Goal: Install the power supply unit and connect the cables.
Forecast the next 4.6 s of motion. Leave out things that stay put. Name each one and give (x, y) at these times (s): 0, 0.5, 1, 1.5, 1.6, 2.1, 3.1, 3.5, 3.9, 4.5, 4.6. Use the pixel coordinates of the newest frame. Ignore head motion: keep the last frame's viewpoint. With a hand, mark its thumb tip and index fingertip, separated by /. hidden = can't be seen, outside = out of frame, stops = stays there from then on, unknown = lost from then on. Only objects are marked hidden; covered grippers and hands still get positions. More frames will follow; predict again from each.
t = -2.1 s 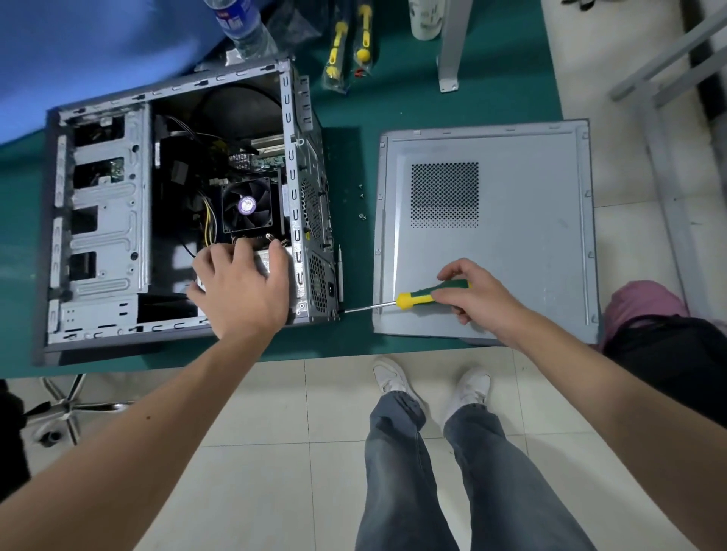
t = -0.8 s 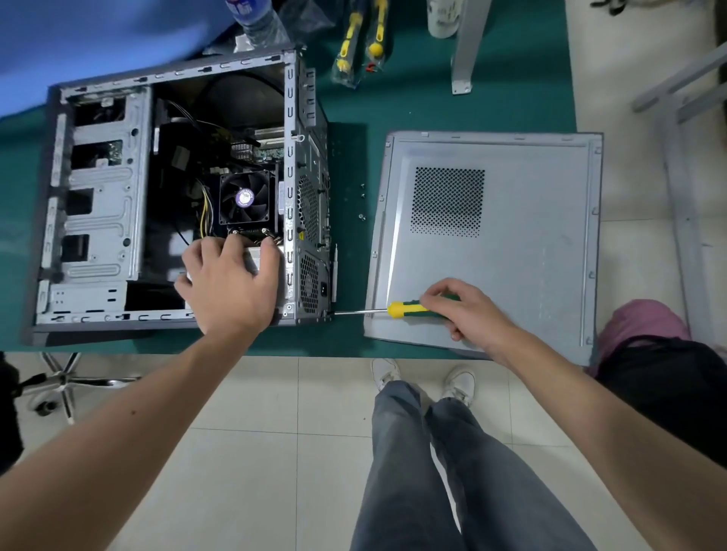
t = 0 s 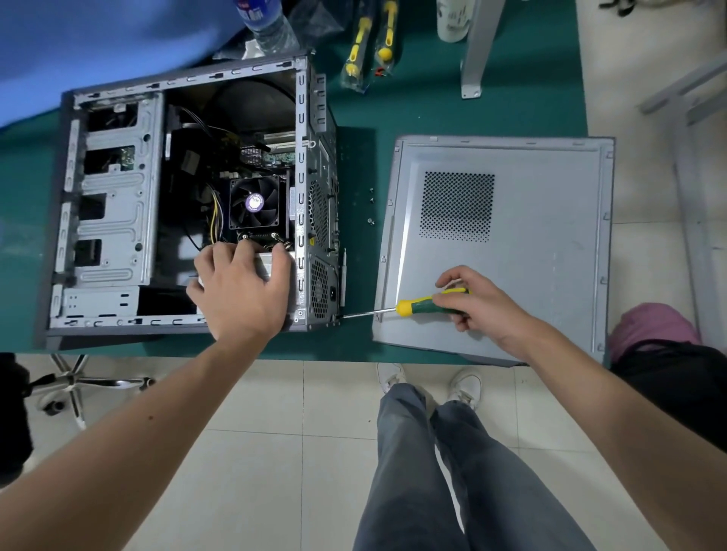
right hand: (434, 293)/(436, 295) (432, 297)/(435, 299) (435, 294)/(438, 317) (432, 295)/(434, 312) (433, 299)/(436, 301) (431, 302)/(433, 303) (433, 294)/(438, 311) (435, 302)/(438, 303) (437, 305)/(438, 305) (432, 306)/(434, 313) (433, 303)/(435, 326)

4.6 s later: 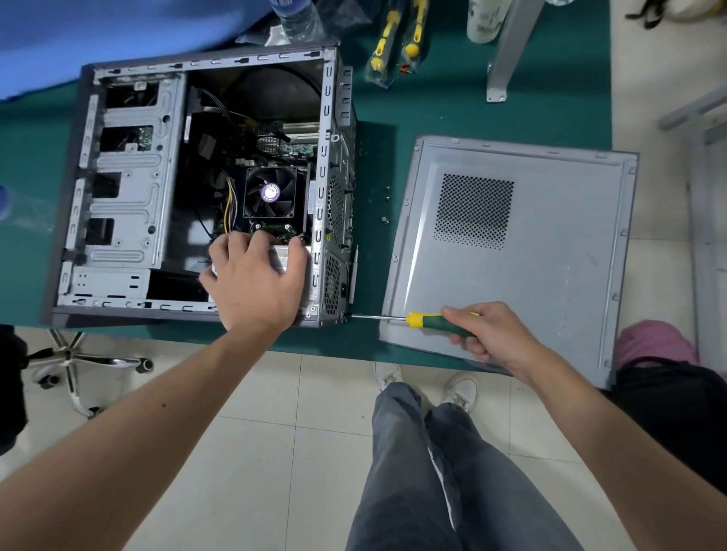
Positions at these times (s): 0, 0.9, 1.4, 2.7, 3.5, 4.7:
green and yellow screwdriver: (416, 320) (415, 317) (445, 250) (401, 226) (355, 193) (438, 246)
small metal screw: hidden hidden hidden (395, 133) (278, 237) (157, 222)
left hand: (294, 240)/(277, 266) (292, 241)/(277, 263) (297, 241)/(280, 263) (295, 247)/(285, 260) (274, 253)/(268, 239) (179, 233)/(128, 229)
right hand: (445, 307)/(445, 331) (435, 322)/(440, 327) (437, 293)/(437, 285) (374, 241)/(375, 250) (284, 240)/(292, 253) (438, 253)/(490, 250)

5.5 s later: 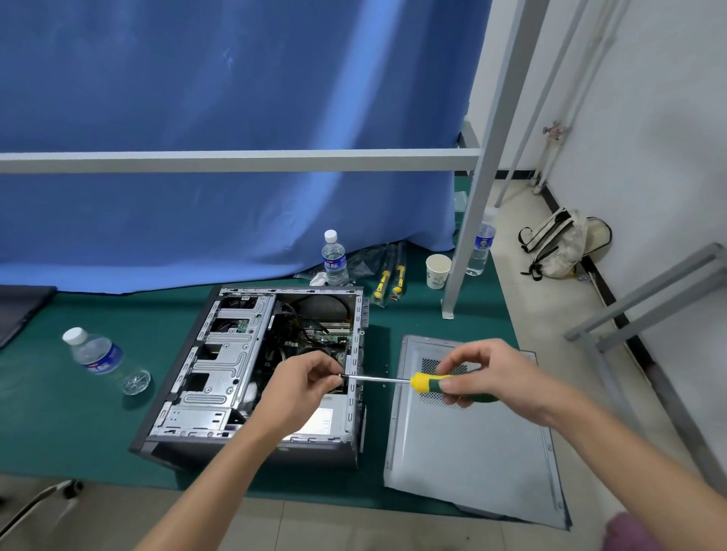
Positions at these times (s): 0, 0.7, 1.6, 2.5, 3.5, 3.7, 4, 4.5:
green and yellow screwdriver: (420, 383) (465, 373) (431, 446) (425, 448) stops
small metal screw: (343, 376) (398, 378) (375, 439) (368, 439) stops
left hand: (340, 381)/(343, 378) (387, 378)/(392, 378) (370, 433)/(370, 434) (360, 426)/(363, 437) (324, 391)/(300, 396) (324, 390)/(301, 397) (323, 392)/(305, 404) (326, 390)/(307, 405)
right hand: (443, 392)/(441, 377) (498, 365)/(498, 361) (461, 449)/(461, 441) (457, 464)/(454, 446) (444, 424)/(444, 442) (444, 432)/(443, 436) (441, 429)/(443, 439) (447, 435)/(447, 439)

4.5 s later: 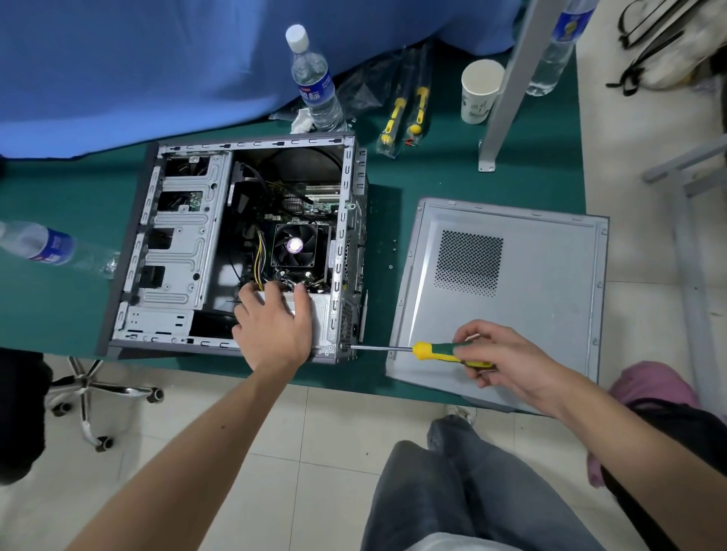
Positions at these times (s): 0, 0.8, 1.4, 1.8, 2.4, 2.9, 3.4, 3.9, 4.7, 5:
right hand: (453, 345)/(454, 348) (452, 329)/(452, 353) (450, 341)/(457, 343) (452, 335)/(455, 346) (450, 339)/(452, 347) (450, 332)/(453, 344) (452, 326)/(450, 348) (451, 338)/(455, 346) (454, 340)/(457, 339) (449, 347)/(451, 348)

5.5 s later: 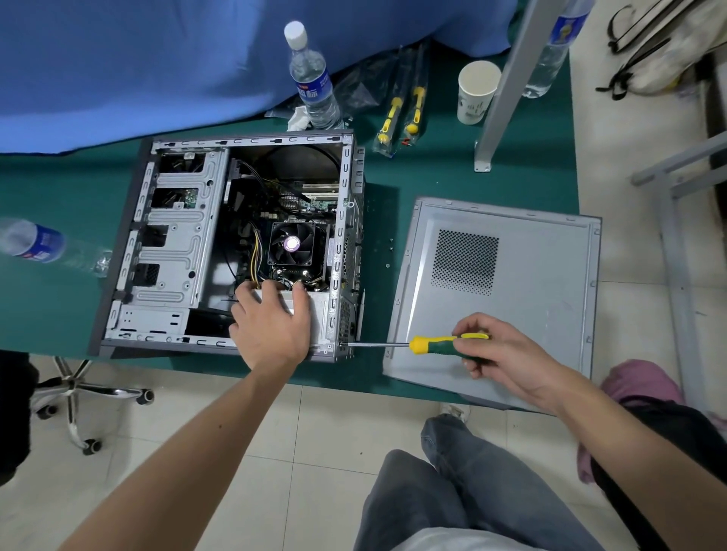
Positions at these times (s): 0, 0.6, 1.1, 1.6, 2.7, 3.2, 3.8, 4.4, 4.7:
green and yellow screwdriver: (418, 344) (418, 347) (419, 346) (449, 286) (397, 250) (399, 253) (345, 200) (363, 215) (370, 196)
small metal screw: hidden hidden hidden hidden hidden (376, 175) (310, 236) (185, 163) (143, 144)
left hand: (296, 285)/(281, 301) (298, 284)/(281, 300) (298, 284)/(281, 301) (297, 285)/(281, 304) (302, 279)/(294, 302) (304, 283)/(300, 305) (314, 249)/(320, 233) (189, 190)/(185, 168) (144, 168)/(132, 142)
right hand: (453, 343)/(453, 340) (447, 346)/(447, 350) (442, 342)/(446, 356) (456, 312)/(449, 316) (392, 265)/(394, 272) (382, 276)/(383, 274) (308, 231)/(319, 244) (331, 231)/(404, 264) (347, 213)/(421, 236)

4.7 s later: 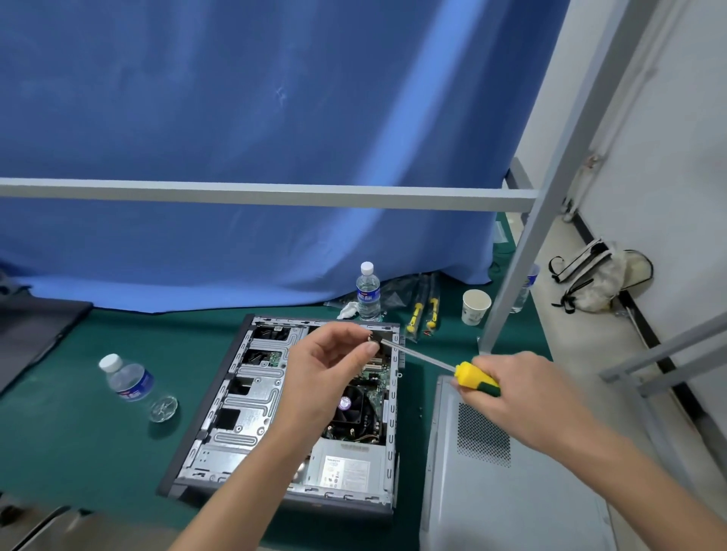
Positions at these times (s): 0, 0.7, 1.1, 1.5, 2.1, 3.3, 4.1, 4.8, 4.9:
green and yellow screwdriver: (463, 373) (461, 379) (449, 397) (467, 410) (518, 417) (474, 493) (463, 461) (455, 467) (455, 468)
small metal screw: (376, 341) (369, 367) (360, 389) (376, 396) (434, 414) (420, 493) (412, 456) (406, 469) (406, 470)
left hand: (375, 351)/(369, 339) (356, 371)/(360, 362) (350, 385)/(352, 379) (366, 387)/(370, 384) (424, 410)/(430, 415) (412, 499)/(404, 492) (398, 453)/(396, 447) (395, 471)/(397, 464) (395, 472)/(396, 465)
right hand: (451, 380)/(491, 395) (464, 384)/(491, 383) (462, 412)/(446, 393) (498, 430)/(484, 403) (557, 417)/(557, 408) (499, 496)/(502, 485) (489, 470)/(491, 456) (480, 472)/(480, 456) (479, 473)/(479, 457)

